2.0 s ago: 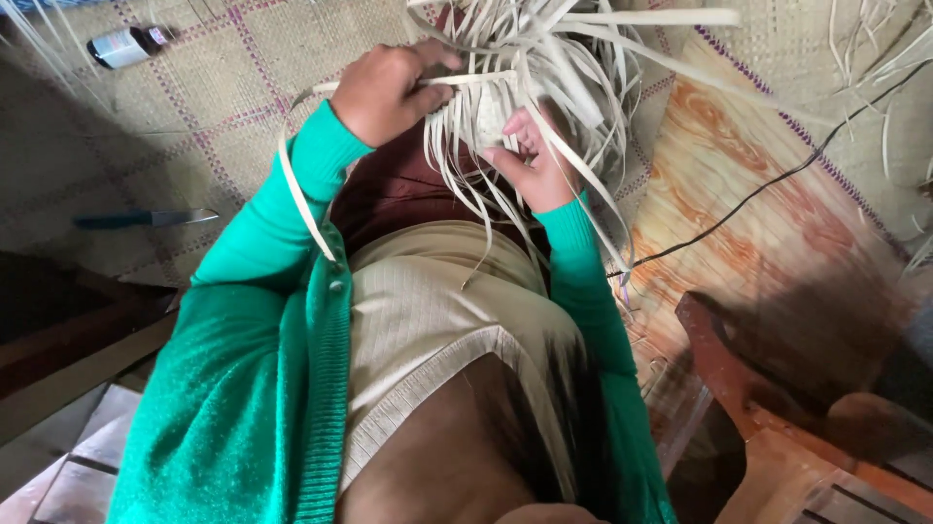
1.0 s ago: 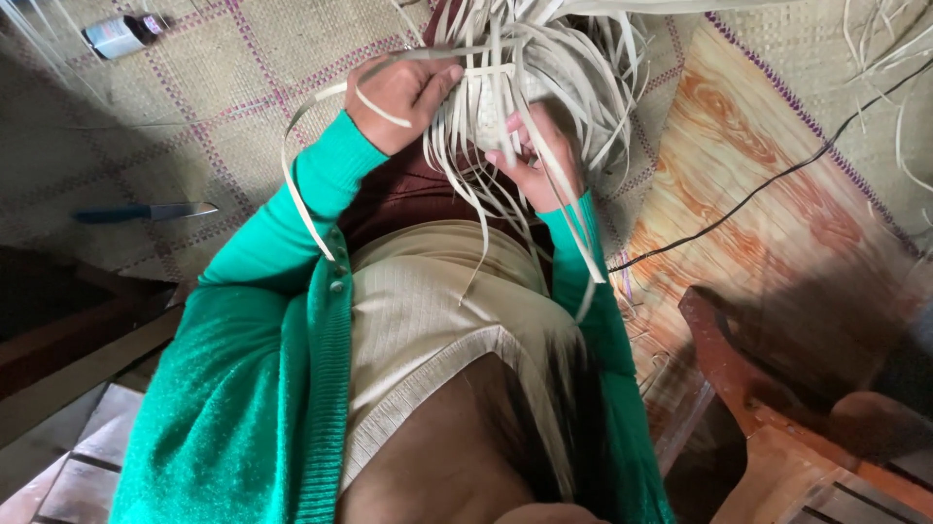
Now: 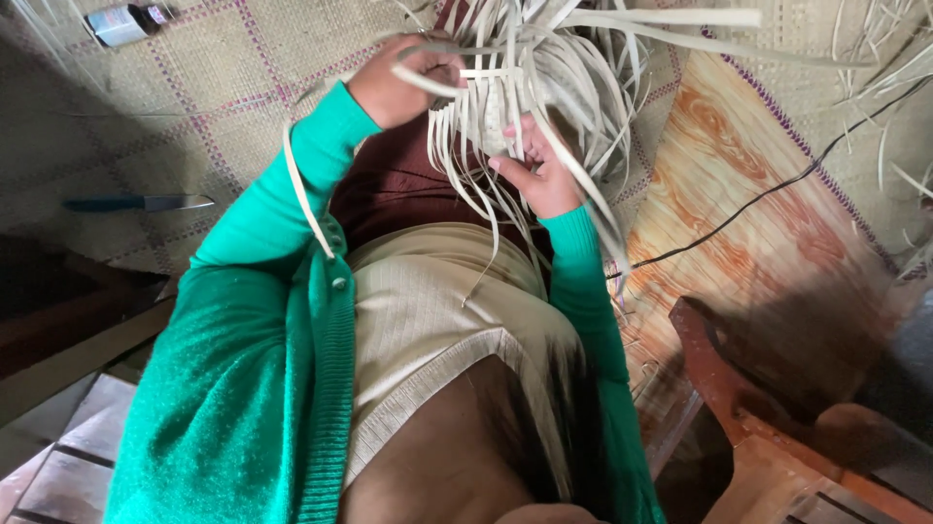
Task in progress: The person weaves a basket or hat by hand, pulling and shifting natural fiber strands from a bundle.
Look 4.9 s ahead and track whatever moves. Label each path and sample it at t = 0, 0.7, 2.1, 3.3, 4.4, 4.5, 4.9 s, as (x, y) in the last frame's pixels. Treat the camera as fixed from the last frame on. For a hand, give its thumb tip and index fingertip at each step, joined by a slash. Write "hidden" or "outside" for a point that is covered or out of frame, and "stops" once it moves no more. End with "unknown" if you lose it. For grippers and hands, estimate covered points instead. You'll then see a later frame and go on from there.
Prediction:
left hand: (449, 78)/(456, 84) (474, 107)/(472, 116) (479, 111)/(486, 120) (495, 126)/(495, 125) (500, 118)/(492, 77) (503, 113)/(498, 93) (489, 117)/(494, 113)
right hand: (498, 166)/(512, 143) (526, 99)/(541, 75) (487, 135)/(505, 143) (522, 80)/(500, 79) (523, 96)/(516, 87) (523, 96)/(517, 87) (508, 93)/(505, 78)

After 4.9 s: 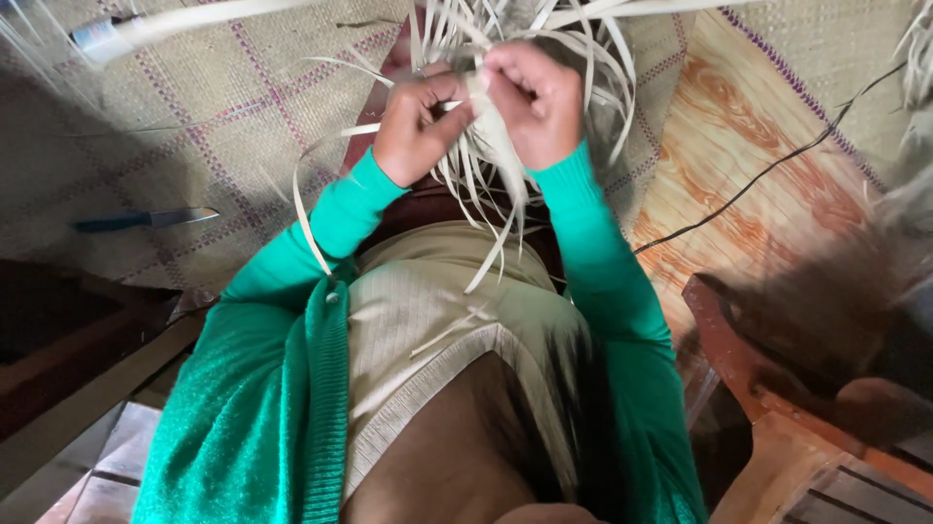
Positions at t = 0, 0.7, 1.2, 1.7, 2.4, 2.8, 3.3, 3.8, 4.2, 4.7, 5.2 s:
partly woven straw basket: (507, 90) (514, 94) (510, 100) (511, 98) (518, 98) (515, 98) (515, 94) (523, 85) (526, 76) (529, 75) (524, 84)
left hand: (470, 112)/(473, 108) (464, 105)/(453, 118) (475, 112)/(481, 104) (473, 112)/(478, 118) (477, 120)/(477, 89) (486, 111)/(481, 102) (479, 102)/(489, 92) (488, 97)/(491, 94) (498, 100)/(496, 102) (500, 97)/(503, 89) (492, 107)/(505, 100)
right hand: (486, 85)/(480, 70) (496, 129)/(486, 111) (499, 94)/(493, 84) (527, 93)/(531, 66) (503, 108)/(506, 85) (505, 93)/(502, 79) (512, 102)/(526, 99) (556, 119)/(546, 107) (571, 169)/(546, 151) (522, 138)/(512, 103) (622, 47)/outside

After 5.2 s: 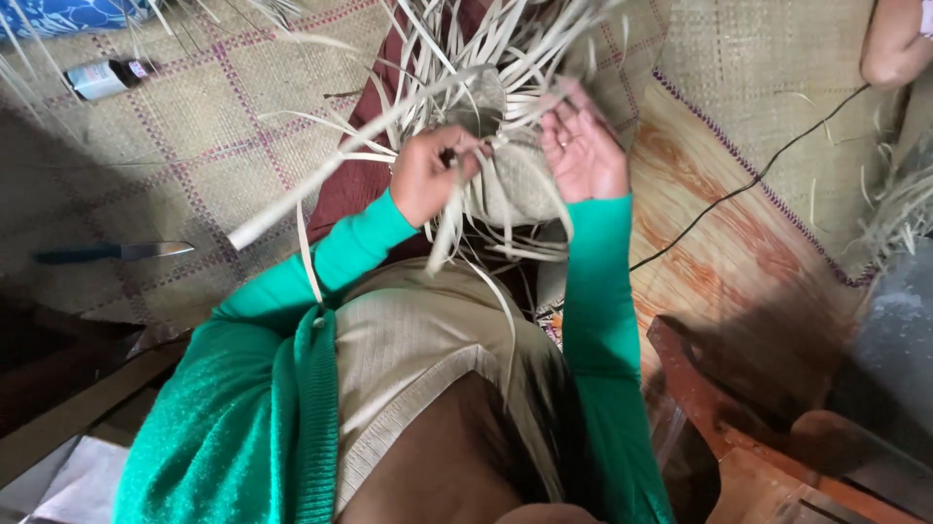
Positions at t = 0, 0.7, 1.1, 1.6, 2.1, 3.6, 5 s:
partly woven straw basket: (499, 146) (495, 132) (495, 128) (495, 131) (489, 127) (478, 128) (486, 125)
left hand: (471, 163)/(483, 157) (491, 123)/(475, 145) (475, 113)/(465, 147) (484, 107)/(455, 143) (483, 111)/(463, 140) (436, 143)/(409, 157) (498, 153)/(488, 135)
right hand: (577, 120)/(566, 82) (503, 185)/(491, 141) (524, 121)/(515, 80) (638, 143)/(630, 143) (484, 213)/(484, 176) (487, 226)/(488, 224) (478, 240)/(501, 229)

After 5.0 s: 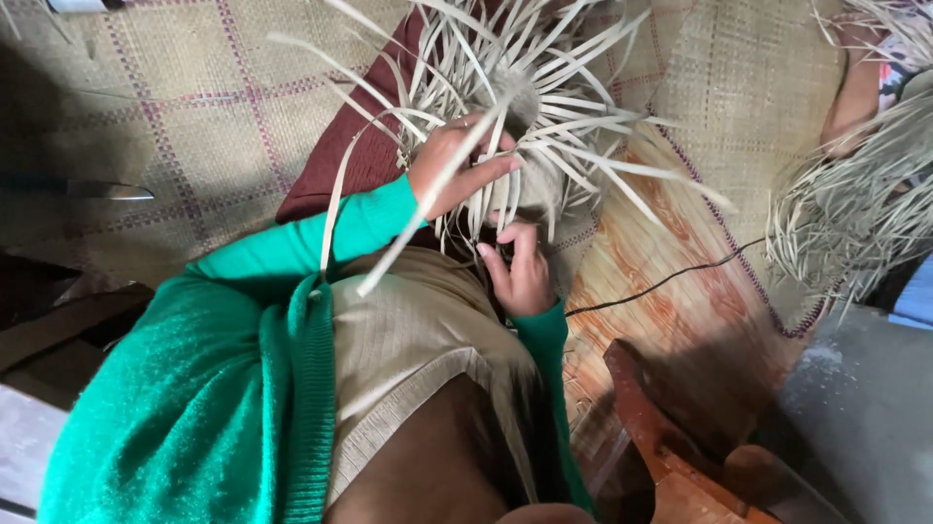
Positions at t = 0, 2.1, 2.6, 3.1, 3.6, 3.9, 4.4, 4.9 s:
partly woven straw basket: (510, 137) hidden (507, 132) (515, 132) (515, 136) (532, 142) (533, 138) (492, 140)
right hand: (478, 245)/(502, 239) (515, 207)/(569, 163) (500, 200)/(531, 170) (532, 170)/(554, 141) (564, 187)/(567, 170) (616, 67)/(596, 52) (561, 171)/(559, 149) (526, 161)/(521, 155)

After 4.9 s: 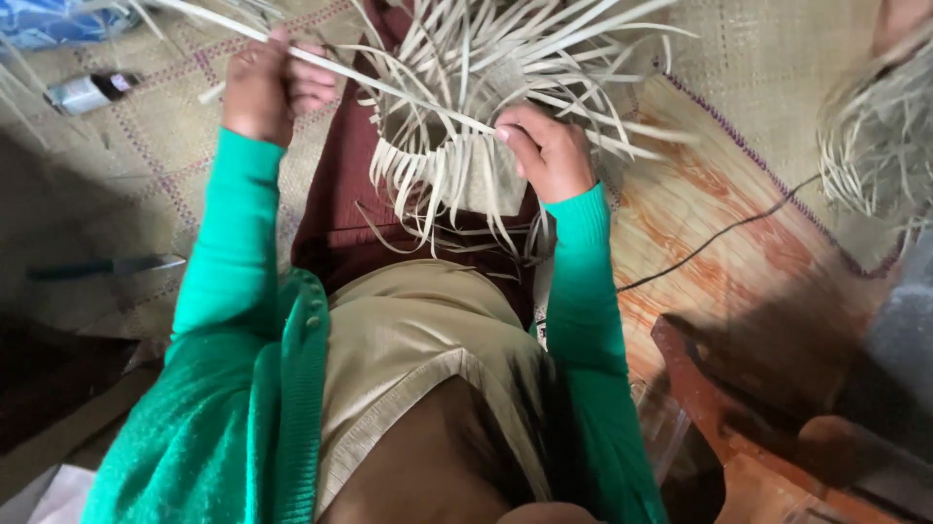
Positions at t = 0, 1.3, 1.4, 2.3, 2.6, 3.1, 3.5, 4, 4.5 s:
partly woven straw basket: (466, 122) (481, 126) (476, 122) (478, 129) (472, 129) (482, 131) (485, 133) stops
left hand: (278, 31)/(317, 51) (439, 128)/(443, 130) (444, 131)/(447, 131) (443, 145)/(456, 142) (448, 147)/(445, 152) (460, 153)/(456, 150) (473, 157)/(466, 149) (476, 151)/(467, 143) (476, 158)/(471, 152)
right hand: (506, 135)/(500, 130) (506, 184)/(494, 171) (515, 174)/(503, 162) (459, 180)/(462, 173) (454, 185)/(454, 175) (464, 185)/(468, 182) (494, 151)/(484, 139) (507, 142)/(507, 121) (514, 123)/(520, 124)

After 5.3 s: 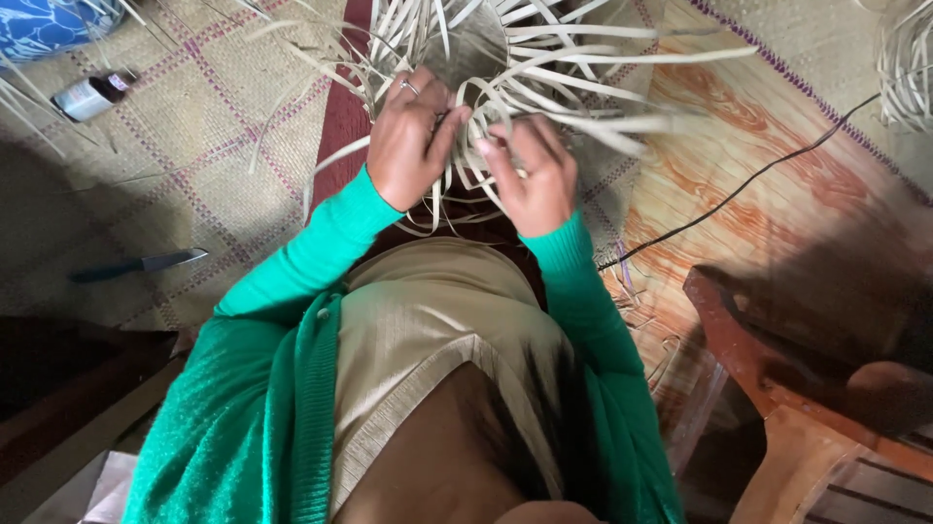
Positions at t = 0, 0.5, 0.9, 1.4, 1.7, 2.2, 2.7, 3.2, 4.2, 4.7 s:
partly woven straw basket: (478, 93) (473, 91) (476, 90) (475, 92) (473, 92) (470, 92) (473, 94) (480, 87) (466, 89) (446, 95)
left hand: (463, 110)/(452, 110) (472, 124)/(465, 109) (468, 113)/(457, 104) (468, 117)/(461, 101) (473, 115)/(465, 104) (470, 116)/(468, 103) (475, 126)/(468, 108) (479, 103)/(468, 100) (475, 100)/(458, 114) (407, 130)/(414, 125)
right hand: (483, 148)/(491, 134) (501, 111)/(488, 110) (499, 120)/(499, 94) (472, 163)/(472, 153) (514, 136)/(510, 124) (505, 136)/(494, 125) (543, 114)/(540, 75) (734, 91)/(905, 35) (451, 187)/(446, 163) (395, 204)/(389, 173)

